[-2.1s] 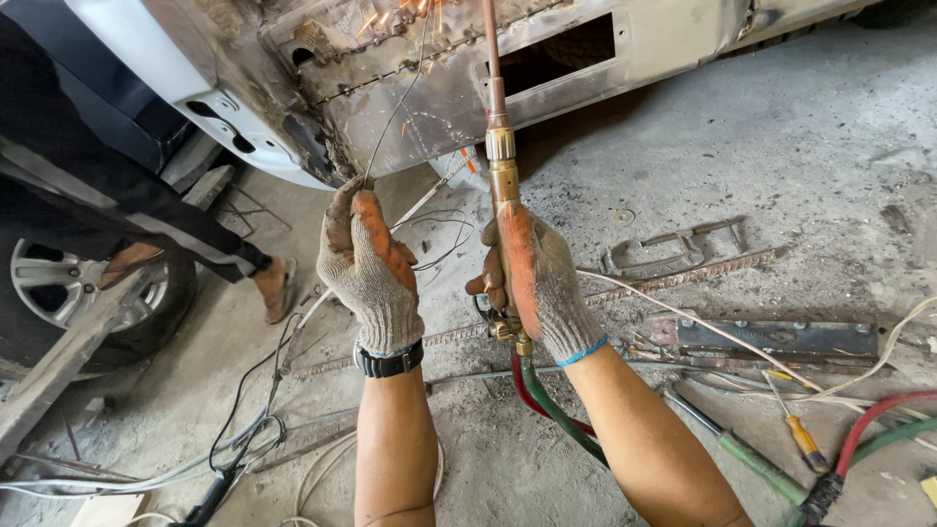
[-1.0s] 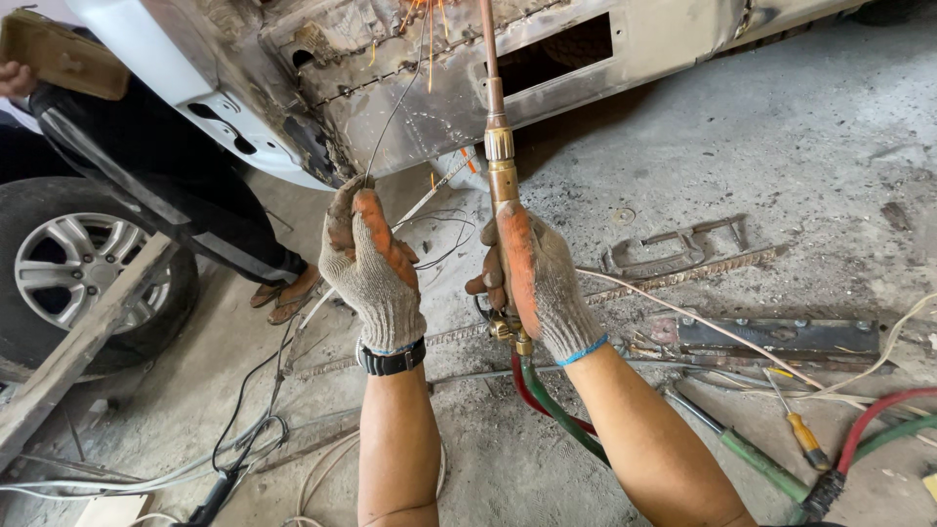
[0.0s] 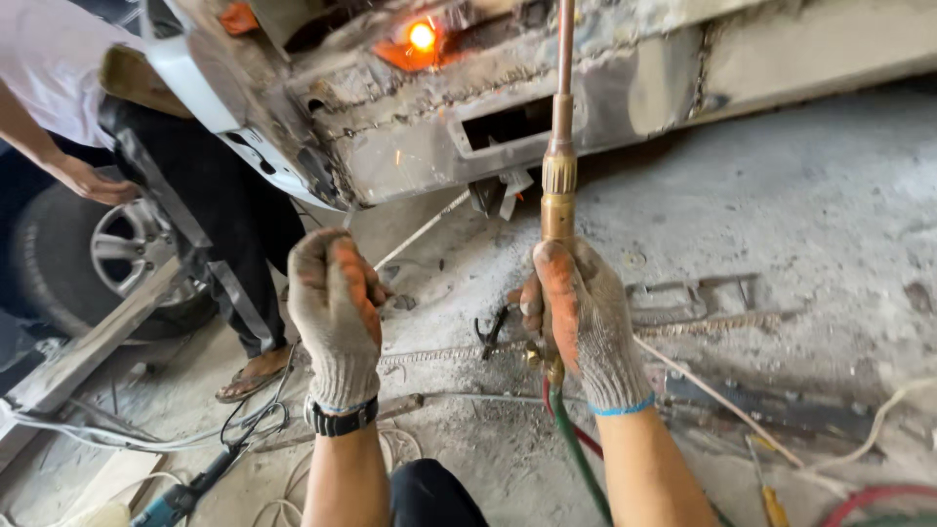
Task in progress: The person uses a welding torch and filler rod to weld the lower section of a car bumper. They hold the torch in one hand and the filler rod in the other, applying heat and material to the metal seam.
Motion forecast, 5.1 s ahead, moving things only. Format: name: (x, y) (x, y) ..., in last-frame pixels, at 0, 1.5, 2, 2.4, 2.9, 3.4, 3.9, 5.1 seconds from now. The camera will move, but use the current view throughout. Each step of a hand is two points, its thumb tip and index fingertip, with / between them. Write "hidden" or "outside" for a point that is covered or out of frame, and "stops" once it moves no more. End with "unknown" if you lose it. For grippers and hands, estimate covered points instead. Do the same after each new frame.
brass gas welding torch with hoses: (558, 212) hidden (512, 236) (504, 229) (498, 234) (496, 235) stops
thin metal filler rod: (356, 183) hidden (355, 175) (381, 172) (396, 175) stops
left hand: (340, 247)/(339, 234) (304, 259)/(270, 232) (324, 250)/(315, 225) (342, 242)/(336, 221) (360, 238)/(358, 221) stops
right hand: (543, 248)/(537, 264) (453, 295)/(442, 301) (495, 265)/(485, 275) (493, 249)/(489, 271) (487, 253)/(484, 273) (483, 254)/(483, 276) stops

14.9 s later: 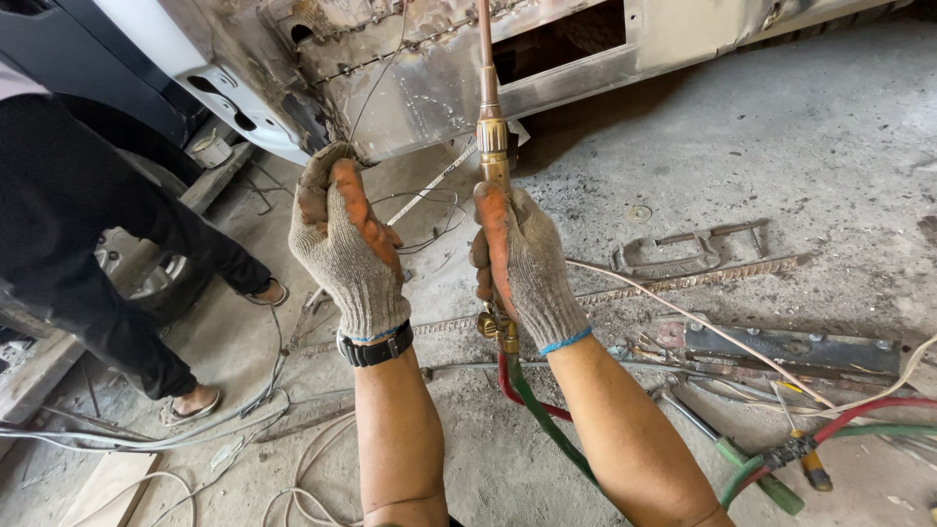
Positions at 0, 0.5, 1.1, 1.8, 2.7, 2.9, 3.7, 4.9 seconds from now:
brass gas welding torch with hoses: (495, 167) (493, 168) (489, 166) (492, 166) (491, 167) (493, 167) (474, 194) (455, 198)
thin metal filler rod: (379, 82) (380, 84) (380, 79) (382, 81) (381, 78) (383, 80) (263, 87) (279, 78)
left hand: (340, 165)/(336, 150) (343, 166)/(340, 149) (346, 161)/(343, 145) (344, 162)/(341, 145) (347, 160)/(344, 145) (346, 158)/(343, 146) (207, 141)/(211, 124) (212, 130)/(220, 108)
right hand: (481, 187)/(481, 224) (478, 187)/(480, 223) (478, 186)/(480, 223) (480, 185)/(479, 221) (480, 185)/(476, 220) (480, 185)/(478, 223) (447, 218)/(456, 238) (434, 219)/(446, 248)

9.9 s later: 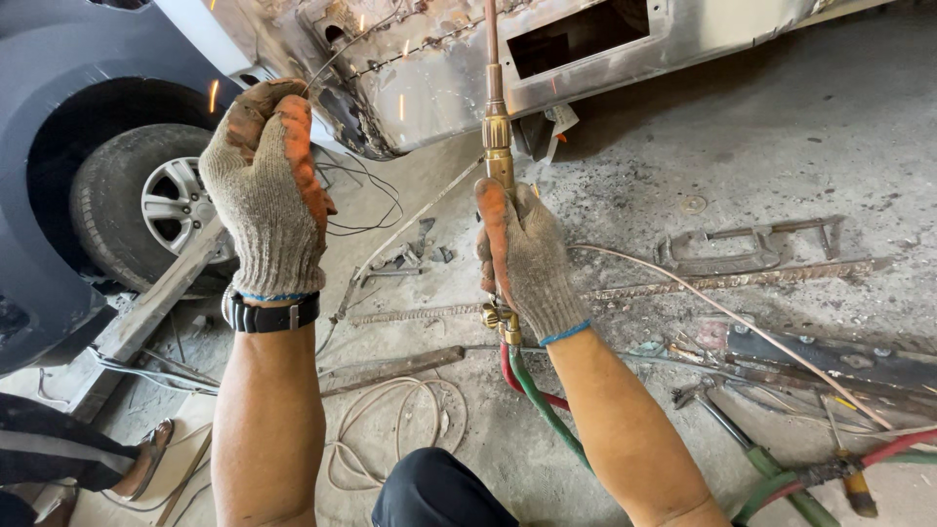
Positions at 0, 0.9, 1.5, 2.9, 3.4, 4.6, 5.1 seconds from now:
thin metal filler rod: (347, 45) (347, 43) (348, 41) (353, 35) (351, 36) (342, 34) (328, 41)
left hand: (288, 103)/(291, 82) (289, 101)/(290, 82) (287, 99)/(289, 75) (291, 89)/(294, 69) (290, 90)/(296, 69) (287, 78)/(297, 61) (289, 78)/(301, 61)

